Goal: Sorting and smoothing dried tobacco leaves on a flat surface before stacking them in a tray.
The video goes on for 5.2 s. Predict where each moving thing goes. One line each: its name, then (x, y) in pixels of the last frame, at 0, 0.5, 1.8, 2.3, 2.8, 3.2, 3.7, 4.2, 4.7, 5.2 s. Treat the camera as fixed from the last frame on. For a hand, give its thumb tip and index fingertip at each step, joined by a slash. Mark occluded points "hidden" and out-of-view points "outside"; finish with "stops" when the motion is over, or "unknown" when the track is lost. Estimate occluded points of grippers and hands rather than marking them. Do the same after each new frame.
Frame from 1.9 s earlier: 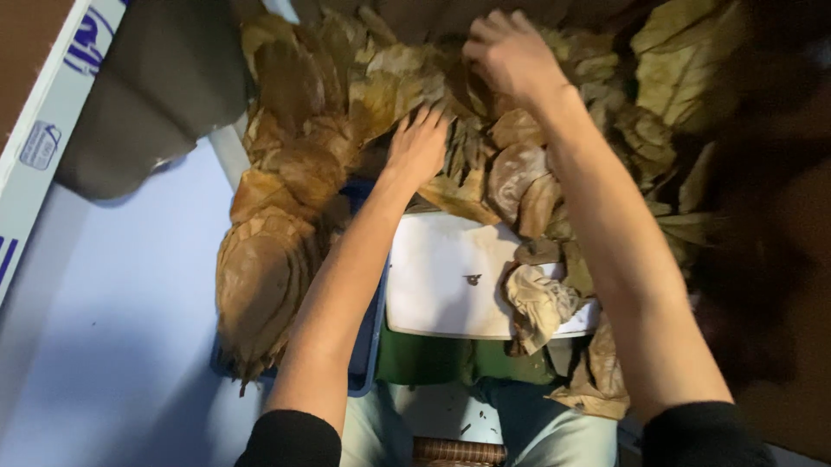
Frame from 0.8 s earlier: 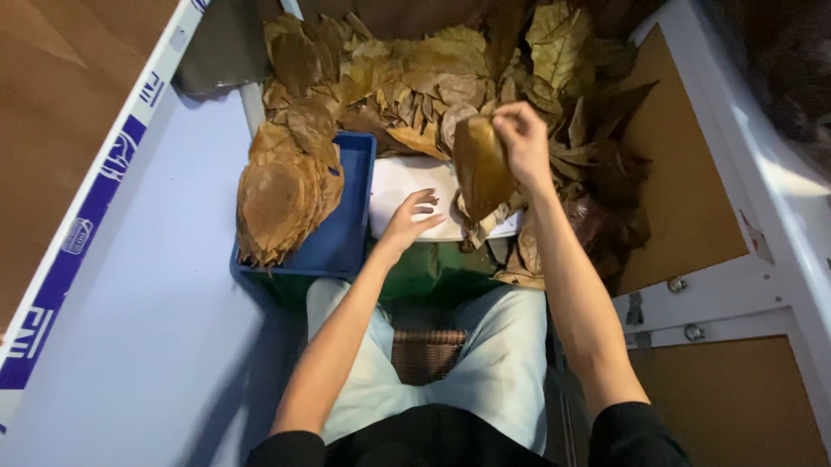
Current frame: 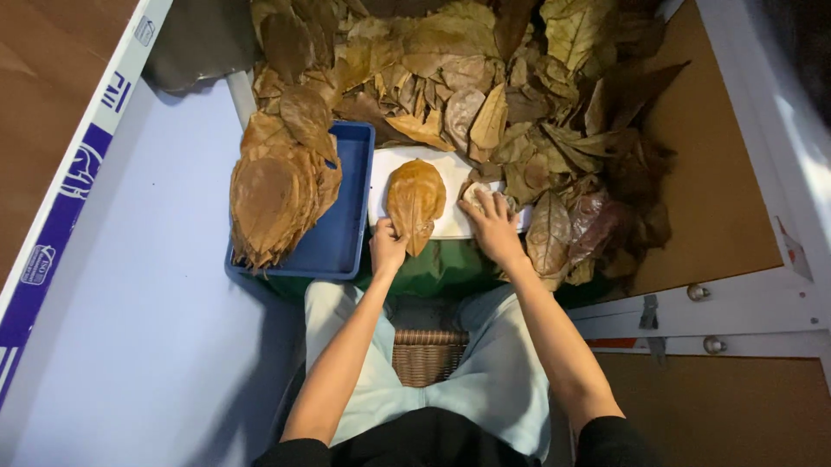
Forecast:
golden-brown oval tobacco leaf: (415, 201) (426, 194) (426, 197) (426, 195) (423, 196) (423, 209) (425, 214) (418, 206) (426, 217) (425, 212)
crumpled stained whitish cloth: (478, 198) (490, 185) (414, 174) (426, 217) (419, 207) (413, 172) (443, 206) (430, 207) (408, 181) (458, 216)
left hand: (409, 235)/(396, 223) (420, 237)/(416, 222) (427, 264)/(422, 242) (433, 268)/(426, 247) (427, 258)/(423, 246) (424, 252)/(424, 238) (419, 254)/(427, 238) (420, 243)/(420, 232) (428, 243)/(425, 232) (428, 241)/(426, 226)
right hand: (470, 224)/(461, 205) (496, 203)/(487, 183) (412, 182)/(399, 167) (427, 222)/(413, 212) (413, 218)/(405, 201) (401, 180)/(391, 166) (437, 215)/(422, 200) (425, 217)/(412, 206) (401, 182)/(388, 169) (452, 225)/(442, 218)

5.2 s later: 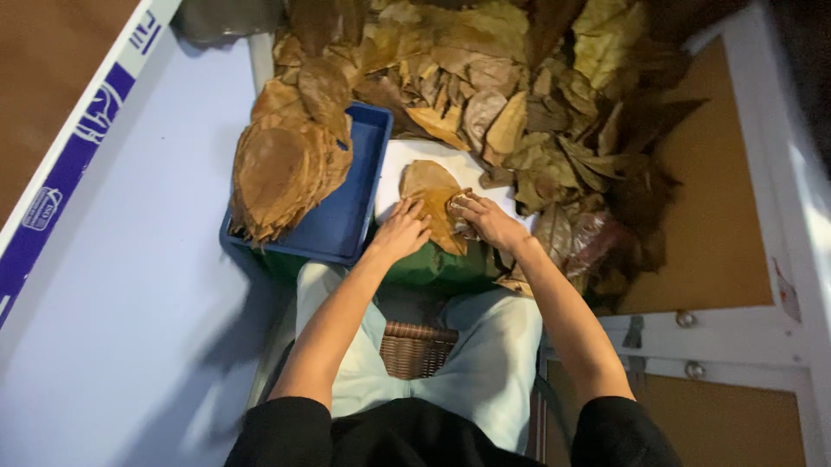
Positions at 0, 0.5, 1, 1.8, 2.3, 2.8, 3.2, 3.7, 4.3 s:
golden-brown oval tobacco leaf: (432, 202) (429, 198) (433, 208) (434, 200) (429, 191) (416, 192) (432, 193) (432, 192) (427, 200)
crumpled stained whitish cloth: (462, 211) (438, 217) (410, 178) (514, 211) (431, 194) (449, 178) (462, 212) (435, 225) (457, 174)
left hand: (431, 232)/(431, 217) (422, 229)/(420, 219) (425, 230)/(422, 221) (423, 230)/(419, 207) (422, 236)/(416, 209) (428, 240)/(412, 204) (417, 241)/(420, 219) (409, 252)/(419, 228) (411, 250)/(421, 227)
right hand: (459, 219)/(451, 211) (434, 234)/(425, 213) (411, 185)/(396, 173) (515, 212)/(511, 191) (432, 202)/(417, 192) (453, 187)/(437, 177) (470, 212)/(466, 194) (440, 241)/(424, 221) (452, 193)/(444, 175)

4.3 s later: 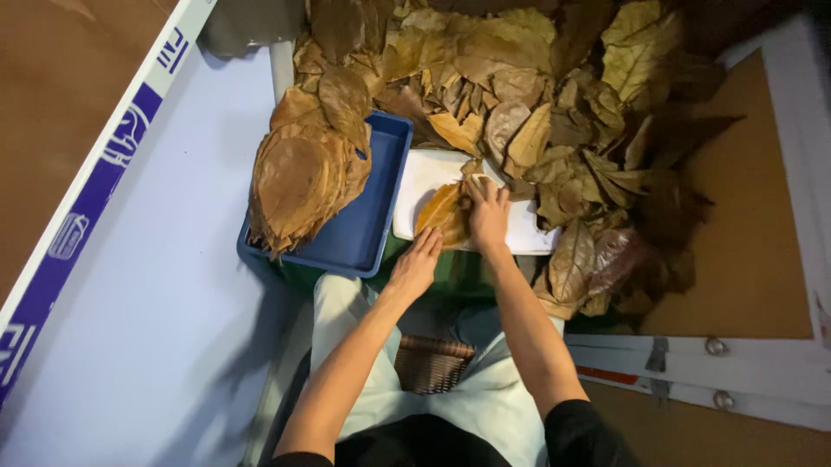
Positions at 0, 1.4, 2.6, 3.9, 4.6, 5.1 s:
golden-brown oval tobacco leaf: (447, 211) (447, 206) (443, 230) (452, 227) stops
crumpled stained whitish cloth: (478, 185) (470, 191) (475, 194) (477, 220) (461, 189) (481, 257)
left hand: (429, 262)/(439, 238) (426, 257)/(436, 236) (436, 258)/(447, 226) (449, 235)/(444, 204) (450, 230)/(446, 208) (449, 226)/(445, 200)
right hand: (473, 205)/(465, 186) (472, 211)/(461, 186) (471, 211)/(467, 187) (478, 237)/(465, 208) (457, 205)/(448, 181) (488, 271)/(471, 253)

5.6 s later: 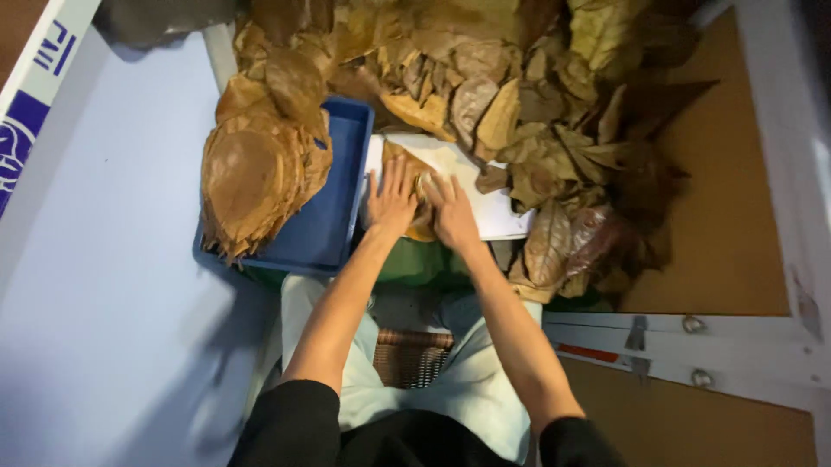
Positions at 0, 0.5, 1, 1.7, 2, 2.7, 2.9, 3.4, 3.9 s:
golden-brown oval tobacco leaf: (412, 192) (413, 193) (428, 202) (440, 191) (437, 197) (431, 194) (431, 190) (431, 195) (421, 184)
crumpled stained whitish cloth: (430, 189) (432, 188) (510, 196) (510, 210) (510, 210) (510, 210) (510, 210) (507, 201) (439, 207)
left hand: (417, 193)/(409, 165) (413, 192)/(408, 163) (422, 200)/(412, 171) (426, 192)/(427, 162) (405, 206)/(417, 186) (408, 218)/(407, 200) (413, 228)/(417, 213) (420, 233)/(419, 212) (413, 232)/(414, 212)
right hand: (435, 206)/(420, 184) (435, 208)/(417, 188) (498, 224)/(497, 196) (455, 195)/(461, 187) (410, 236)/(415, 213) (404, 250)/(415, 218) (404, 251)/(417, 218) (478, 222)/(490, 190) (448, 225)/(448, 196)

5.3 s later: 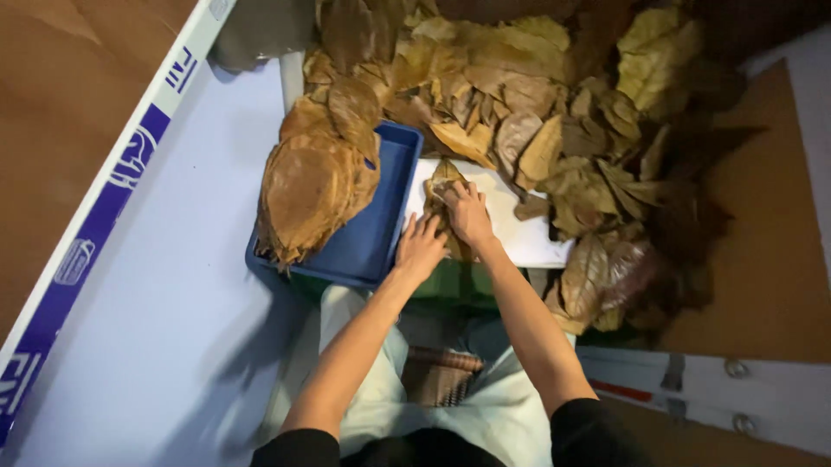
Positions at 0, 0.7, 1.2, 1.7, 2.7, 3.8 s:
golden-brown oval tobacco leaf: (447, 210) (447, 217) (454, 222) (463, 219) (462, 230) (464, 236)
crumpled stained whitish cloth: (448, 197) (455, 218) (493, 239) (470, 200) (525, 236) (514, 240)
left hand: (448, 251)/(446, 234) (444, 240)/(444, 214) (446, 241)/(441, 207) (433, 231)/(442, 218) (457, 245)/(444, 212) (446, 253)/(453, 227)
right hand: (448, 207)/(446, 204) (452, 228)/(446, 204) (495, 256)/(482, 242) (472, 212)/(468, 192) (521, 245)/(516, 230) (513, 250)/(511, 232)

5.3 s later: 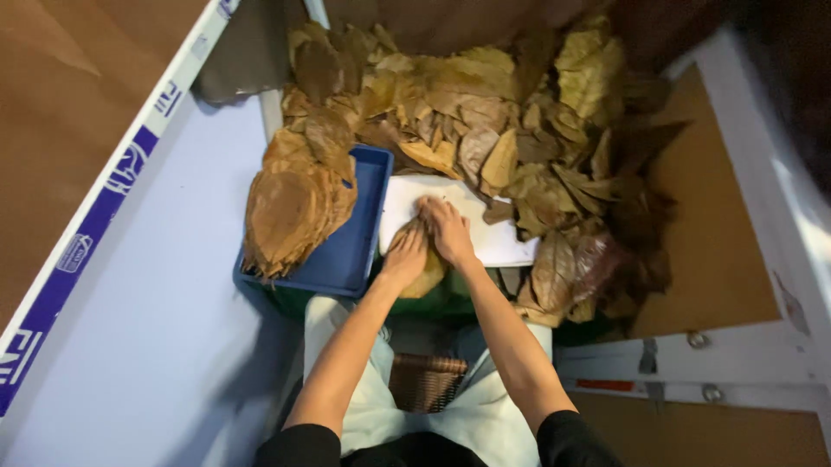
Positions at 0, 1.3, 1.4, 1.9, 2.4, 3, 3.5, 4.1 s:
crumpled stained whitish cloth: (430, 211) (439, 230) (441, 226) (486, 215) (421, 241) (483, 210) (421, 232) (484, 211)
left hand: (423, 250)/(426, 233) (405, 260)/(414, 240) (404, 260)/(414, 240) (410, 256)/(424, 239) (410, 257)/(404, 231) (418, 253)/(416, 229) (415, 261)/(401, 225) (418, 261)/(424, 230)
right hand: (435, 219)/(425, 202) (440, 246)/(430, 230) (446, 243)/(434, 228) (485, 226)/(485, 209) (427, 253)/(413, 244) (480, 224)/(473, 208) (427, 246)/(413, 233) (479, 218)/(480, 201)

